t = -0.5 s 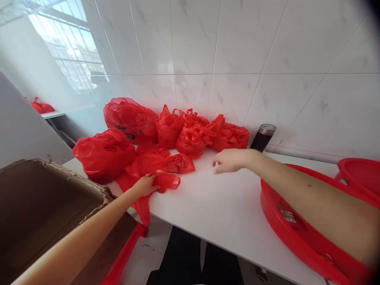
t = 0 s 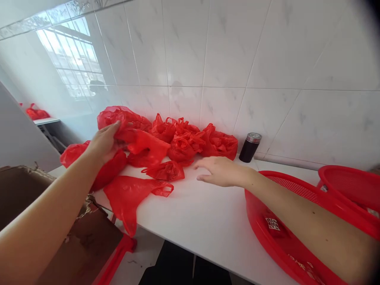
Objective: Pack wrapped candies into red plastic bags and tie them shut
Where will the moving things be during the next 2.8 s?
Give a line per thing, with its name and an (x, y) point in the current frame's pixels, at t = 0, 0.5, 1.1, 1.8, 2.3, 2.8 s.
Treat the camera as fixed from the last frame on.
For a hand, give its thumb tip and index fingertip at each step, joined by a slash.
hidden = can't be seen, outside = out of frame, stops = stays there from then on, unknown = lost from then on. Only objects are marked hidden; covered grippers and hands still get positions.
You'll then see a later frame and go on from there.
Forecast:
small red plastic bag: (144, 148) (198, 183) (205, 181) (200, 189) (211, 208) (225, 232)
bunch of red candy packets: (273, 225) (273, 225) (273, 225) (273, 225) (278, 214) (293, 184)
left hand: (122, 123)/(131, 127) (179, 151)/(185, 154) (189, 184)/(192, 182) (179, 183)/(178, 181) unknown
right hand: (199, 177)/(194, 169) (230, 168)/(226, 172) (233, 171)/(227, 171) (273, 192)/(267, 181) (270, 224)/(268, 209) (296, 193)/(288, 179)

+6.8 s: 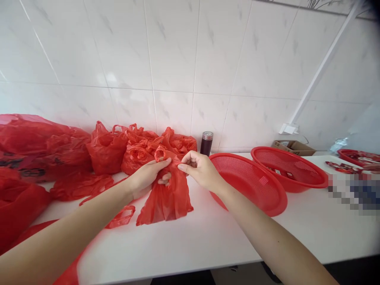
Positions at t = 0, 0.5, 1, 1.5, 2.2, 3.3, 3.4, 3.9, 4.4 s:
small red plastic bag: (166, 198) (176, 201) (179, 255) (154, 229) (185, 243) (177, 235) (176, 236) (167, 234) (156, 183)
small red plastic bag: (59, 257) (59, 257) (59, 257) (59, 257) (59, 257) (59, 257) (59, 257) (59, 257) (144, 220)
left hand: (173, 160)/(170, 172) (164, 189)/(171, 192) (161, 218)/(178, 220) (105, 228)/(111, 245) (172, 226)/(169, 239) (144, 206)/(143, 216) (140, 208)/(137, 220) (115, 231)/(109, 217) (196, 257)/(192, 224)
right hand: (178, 167)/(183, 167) (183, 172)/(178, 169) (178, 206)/(172, 217) (202, 200)/(199, 203) (196, 217)/(193, 209) (197, 208)/(195, 214) (201, 207)/(199, 214) (178, 229)/(177, 212) (165, 175)/(163, 173)

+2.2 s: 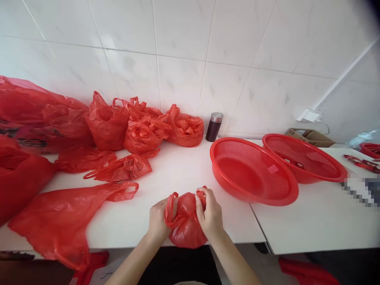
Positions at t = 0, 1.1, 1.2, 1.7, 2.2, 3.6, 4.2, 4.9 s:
small red plastic bag: (187, 222) (179, 215) (179, 215) (170, 213) (156, 162) (118, 162) (117, 161) (131, 149)
small red plastic bag: (59, 220) (59, 220) (59, 220) (59, 220) (168, 201) (176, 184) stops
knotted red bag of candy: (128, 168) (128, 168) (128, 168) (128, 168) (128, 168) (128, 168) (128, 168) (114, 150)
left hand: (175, 205)/(171, 217) (146, 185)/(145, 194) (142, 186)/(139, 197) (118, 206)/(111, 192) (197, 234)/(194, 204) (109, 160)/(111, 159) (97, 179)/(107, 166) (118, 159)/(121, 151)
right hand: (200, 199)/(197, 192) (202, 192)/(199, 197) (206, 191)/(203, 197) (180, 209)/(181, 193) (169, 155)/(167, 153) (130, 168)/(134, 157) (137, 158)/(140, 152) (146, 157)/(147, 154)

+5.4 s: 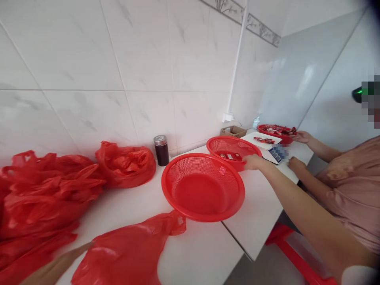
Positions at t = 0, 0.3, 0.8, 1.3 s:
red plastic colander basket: (203, 187) (207, 187) (244, 164) (244, 164)
red plastic colander basket: (217, 159) (230, 149) (246, 137) (200, 204)

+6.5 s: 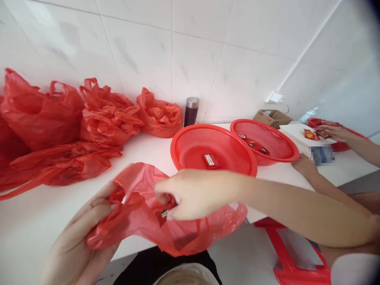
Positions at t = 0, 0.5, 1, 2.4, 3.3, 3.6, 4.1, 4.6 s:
small red plastic bag: (169, 222) (168, 218) (166, 215) (154, 218) (107, 215) (127, 204) (114, 242) (122, 217)
red candy packet with white label: (210, 161) (212, 163) (207, 150) hidden hidden hidden hidden hidden
small square red candy packet: (166, 207) (158, 197) (158, 197) hidden hidden hidden hidden hidden
right hand: (175, 206)/(171, 195) (198, 160)/(203, 149) (202, 150)/(198, 146) (210, 117)/(200, 121) unknown

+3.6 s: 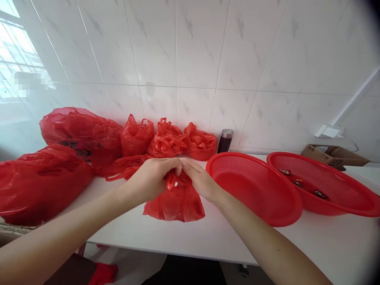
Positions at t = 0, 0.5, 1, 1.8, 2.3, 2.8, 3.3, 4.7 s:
small red plastic bag: (175, 199) (166, 221) (170, 209) (168, 215) (170, 217) (169, 213) (168, 209) (131, 176)
left hand: (166, 175)/(176, 178) (152, 190)/(171, 176) (125, 190)/(130, 202) (154, 191)/(155, 199) (154, 205)/(153, 210) (142, 207)/(142, 213) (148, 195)/(149, 186) (145, 188)/(138, 178)
right hand: (181, 160)/(170, 164) (189, 181)/(193, 193) (220, 181)/(220, 194) (179, 188)/(179, 190) (188, 194)/(189, 198) (194, 187)/(195, 190) (193, 186)/(195, 191) (191, 188)/(190, 189)

